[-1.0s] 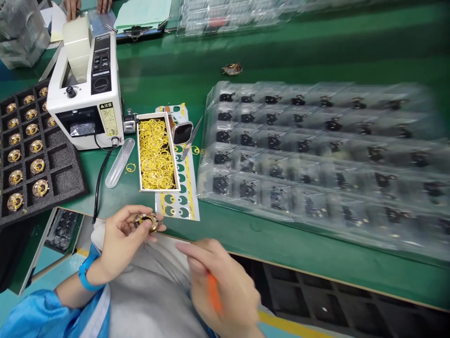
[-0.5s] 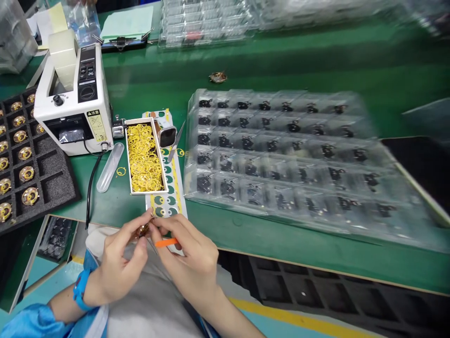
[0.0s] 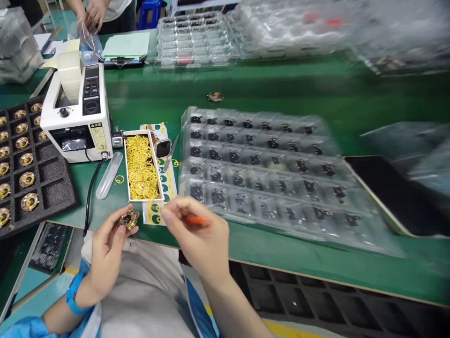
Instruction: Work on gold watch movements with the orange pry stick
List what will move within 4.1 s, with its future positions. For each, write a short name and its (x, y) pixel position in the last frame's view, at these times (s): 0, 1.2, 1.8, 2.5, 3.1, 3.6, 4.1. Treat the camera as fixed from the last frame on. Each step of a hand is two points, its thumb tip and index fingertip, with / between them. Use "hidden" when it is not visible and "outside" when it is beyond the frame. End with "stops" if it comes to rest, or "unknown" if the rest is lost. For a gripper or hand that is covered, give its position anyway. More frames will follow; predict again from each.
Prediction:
gold watch movement: (129, 221) (112, 224) (113, 227) (128, 218) (135, 226) (134, 225) (131, 226)
orange pry stick: (196, 221) (211, 124) (192, 121) (209, 221) (170, 224) (162, 227) (163, 229)
small dark watch component: hidden hidden hidden (155, 212) (138, 227) (134, 226) hidden
left hand: (124, 222)/(130, 209) (106, 219)/(111, 211) (109, 222)/(114, 213) (124, 221)/(129, 198) (137, 232)/(143, 207) (137, 230)/(138, 210) (135, 221)/(133, 212)
right hand: (161, 208)/(162, 223) (210, 126)/(200, 129) (190, 125)/(188, 117) (161, 210)/(162, 219) (141, 221)/(142, 232) (141, 221)/(141, 232) (139, 221)/(142, 220)

